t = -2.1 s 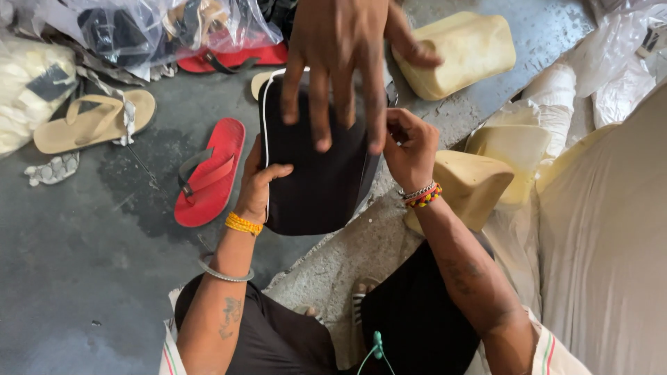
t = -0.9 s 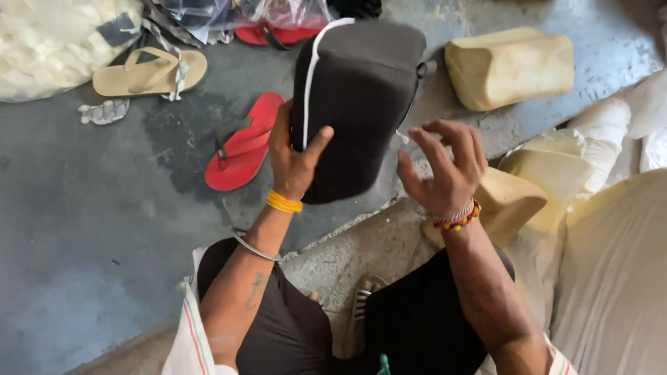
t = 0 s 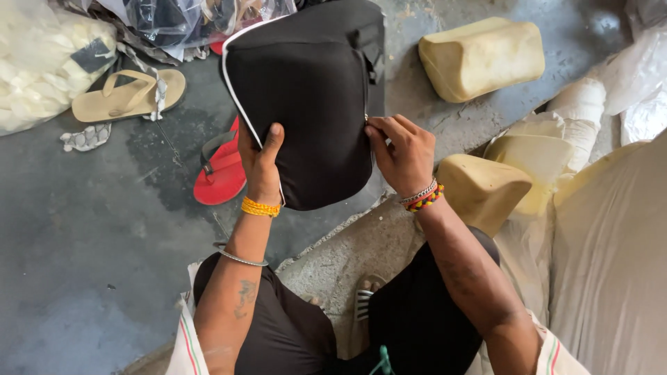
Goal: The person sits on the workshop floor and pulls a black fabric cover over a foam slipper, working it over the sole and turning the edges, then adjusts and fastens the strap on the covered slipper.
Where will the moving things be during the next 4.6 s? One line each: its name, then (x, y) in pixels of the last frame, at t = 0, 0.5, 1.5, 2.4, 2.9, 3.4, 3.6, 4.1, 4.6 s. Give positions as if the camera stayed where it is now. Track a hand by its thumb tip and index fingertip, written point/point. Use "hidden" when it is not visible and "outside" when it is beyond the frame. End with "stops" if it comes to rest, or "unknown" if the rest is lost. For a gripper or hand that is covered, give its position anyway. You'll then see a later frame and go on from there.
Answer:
foam cushion in black zippered cover with white piping: (307, 106) (346, 106) (381, 149) (377, 151) (376, 124) (377, 129) (377, 129) (384, 134) (387, 139)
left hand: (276, 124)/(256, 96) (309, 103)/(301, 96) (374, 137)/(389, 130) (387, 159)/(396, 132) (402, 155)/(410, 144) (400, 160)/(404, 154) (402, 164)/(408, 156) (398, 170)/(408, 166) (390, 119)/(395, 117)
right hand: (368, 129)/(369, 120) (395, 125)/(403, 122) (399, 153)/(392, 140) (405, 152)/(402, 141) (406, 134)/(406, 125) (405, 142)/(399, 129) (407, 141)/(400, 127) (408, 122)/(408, 115) (405, 127)/(404, 123)

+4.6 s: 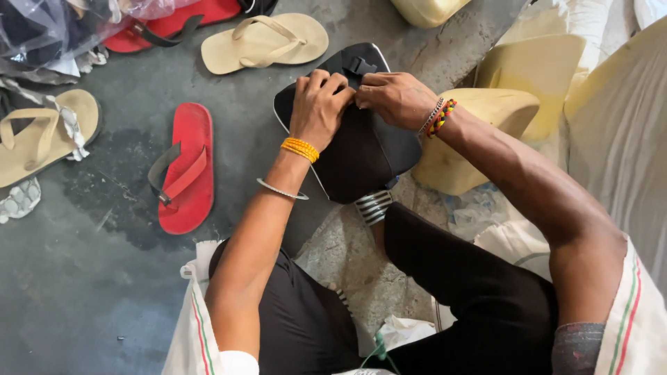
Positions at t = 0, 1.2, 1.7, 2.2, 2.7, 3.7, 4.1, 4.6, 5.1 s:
foam cushion in black zippered cover with white piping: (349, 125) (349, 129) (345, 129) (344, 134) (344, 128) (340, 123) (337, 123) stops
left hand: (346, 99)/(352, 94) (352, 102)/(355, 99) (356, 98)/(347, 107) (356, 94)/(345, 109) (350, 88)/(340, 103) (378, 147)/(378, 146) (380, 146)/(380, 144) (371, 141)/(391, 129) (374, 133)/(378, 133)
right hand: (366, 106)/(363, 102) (376, 117)/(366, 107) (368, 115)/(367, 106) (378, 140)/(369, 133) (405, 163)/(394, 155) (400, 160)/(395, 152) (405, 169)/(393, 160) (402, 162)/(390, 147) (402, 167)/(397, 159)

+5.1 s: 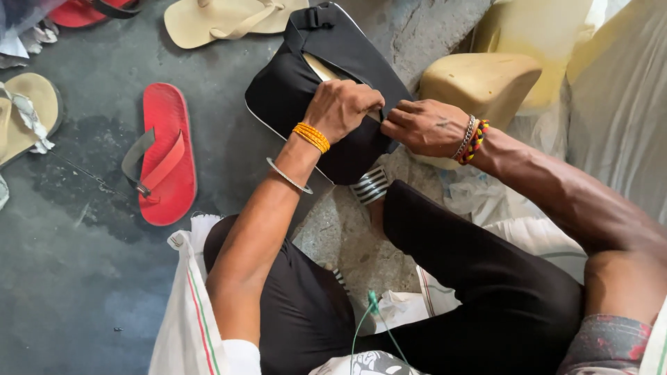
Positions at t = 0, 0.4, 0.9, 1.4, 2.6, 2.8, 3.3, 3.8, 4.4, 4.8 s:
foam cushion in black zippered cover with white piping: (327, 94) (328, 94) (329, 101) (331, 97) (334, 127) (332, 129) (328, 125) (321, 126) (311, 105) (307, 102)
left hand: (371, 102)/(376, 102) (371, 99)/(376, 101) (370, 106)/(371, 103) (381, 108)/(382, 105) (384, 129)/(389, 126) (382, 130)/(390, 126) (383, 126)/(381, 124) (377, 119)/(379, 116) (363, 103)/(373, 99) (357, 104)/(360, 102)
right hand: (403, 138)/(398, 130) (403, 132)/(394, 124) (404, 131)/(397, 125) (397, 123)/(391, 114) (409, 155)/(399, 147) (409, 155)/(398, 148) (404, 141)/(399, 133) (395, 133)/(388, 123) (391, 117)/(395, 113) (379, 122)/(382, 115)

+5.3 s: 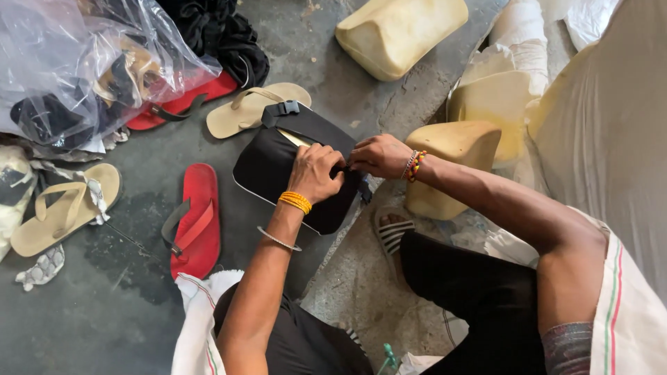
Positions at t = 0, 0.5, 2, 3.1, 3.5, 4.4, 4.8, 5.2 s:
foam cushion in black zippered cover with white piping: (299, 167) (296, 165) (292, 173) (291, 168) (289, 170) (288, 173) (292, 170) (298, 183)
left hand: (343, 174)/(339, 166) (367, 192)/(346, 173) (329, 175)/(334, 161) (327, 165)/(328, 167) (330, 168)/(329, 169) (327, 167)/(327, 169) (331, 170)/(331, 172) (344, 187)/(340, 184)
right hand: (355, 172)/(354, 165) (350, 167)/(352, 161) (345, 178)/(344, 171) (352, 187)/(349, 183) (351, 186)/(347, 178) (357, 193)/(355, 183) (360, 198)/(357, 190) (360, 188)/(360, 183)

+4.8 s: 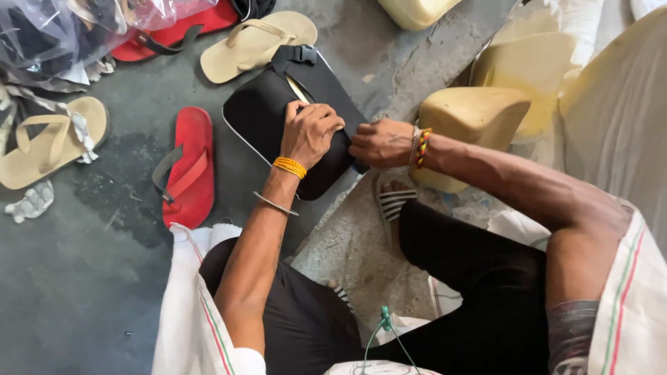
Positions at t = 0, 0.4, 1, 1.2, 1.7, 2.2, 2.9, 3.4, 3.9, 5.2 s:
foam cushion in black zippered cover with white piping: (295, 122) (301, 137) (299, 134) (295, 134) (308, 136) (301, 146) (327, 108) (334, 103) (337, 131) (337, 147)
left hand: (339, 126)/(338, 128) (350, 146)/(347, 142) (346, 143)/(346, 143) (348, 141)/(346, 142) (339, 168)/(337, 158) (265, 128)/(243, 126) (287, 144)/(292, 100) (272, 130)/(296, 99) (296, 135)/(299, 114) (281, 119)/(292, 120)
right hand: (367, 160)/(364, 151) (367, 149)/(368, 143) (367, 161)/(364, 153) (371, 168)/(367, 159) (368, 135)/(368, 131) (331, 138)/(328, 134) (357, 108)/(342, 87) (344, 133)/(335, 72) (336, 146)/(323, 93) (347, 140)/(339, 120)

